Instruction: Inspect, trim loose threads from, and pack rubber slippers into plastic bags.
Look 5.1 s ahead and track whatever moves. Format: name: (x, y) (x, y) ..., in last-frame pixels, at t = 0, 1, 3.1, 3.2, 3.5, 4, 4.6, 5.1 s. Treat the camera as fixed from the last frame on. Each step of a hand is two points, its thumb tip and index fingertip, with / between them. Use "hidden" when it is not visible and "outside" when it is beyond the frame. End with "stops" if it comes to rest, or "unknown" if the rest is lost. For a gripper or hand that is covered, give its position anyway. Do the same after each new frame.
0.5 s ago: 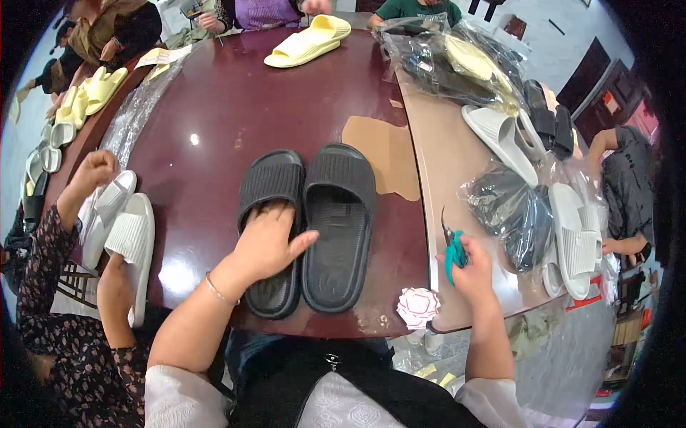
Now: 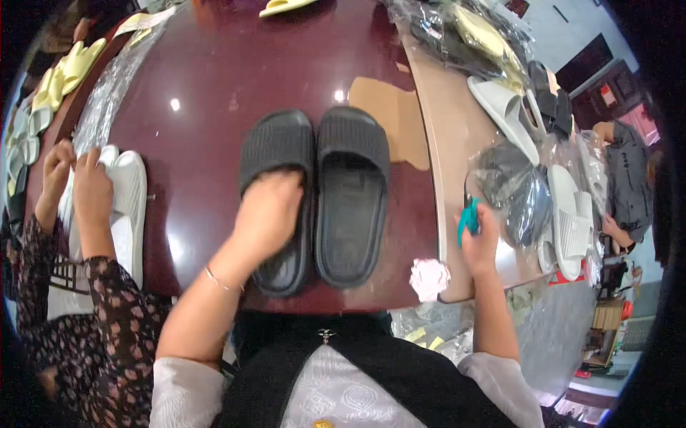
black rubber slipper: (278, 201) (278, 212) (257, 187) stops
black rubber slipper: (352, 196) (352, 196) (360, 196) (361, 197) (339, 196) (286, 192) (278, 190) (278, 187)
teal-handled scissors: (468, 217) (471, 232) (459, 206) (460, 206) (454, 200) (462, 197) stops
left hand: (302, 190)/(297, 183) (317, 227)/(300, 205) (360, 281)/(359, 274) (360, 283)/(358, 276) (323, 274)/(317, 266) (269, 269)/(250, 253) stops
right hand: (458, 223)/(473, 210) (463, 241)/(476, 225) (456, 220)/(469, 204) (455, 220)/(468, 204) (457, 217)/(467, 197) (460, 211)/(473, 195) (461, 211)/(475, 195) (456, 207)/(469, 192)

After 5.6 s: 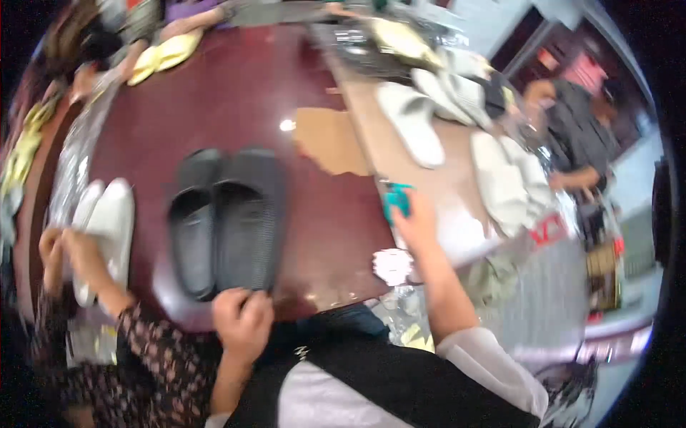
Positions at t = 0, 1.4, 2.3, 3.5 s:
black rubber slipper: (195, 223) (155, 209) stops
black rubber slipper: (250, 221) (196, 174) stops
teal-handled scissors: (393, 197) (521, 215) (443, 120) (378, 188)
white rubber slipper: (498, 184) (500, 163) (297, 170) (333, 197)
white rubber slipper: (531, 179) (535, 184) (347, 243) (252, 229)
left hand: (263, 302)/(260, 295) (286, 271)/(290, 260) (326, 232)/(319, 206) (296, 203)/(291, 203)
right hand: (395, 209)/(406, 192) (515, 202)/(518, 204) (431, 124)/(426, 112) (388, 212)/(394, 175)

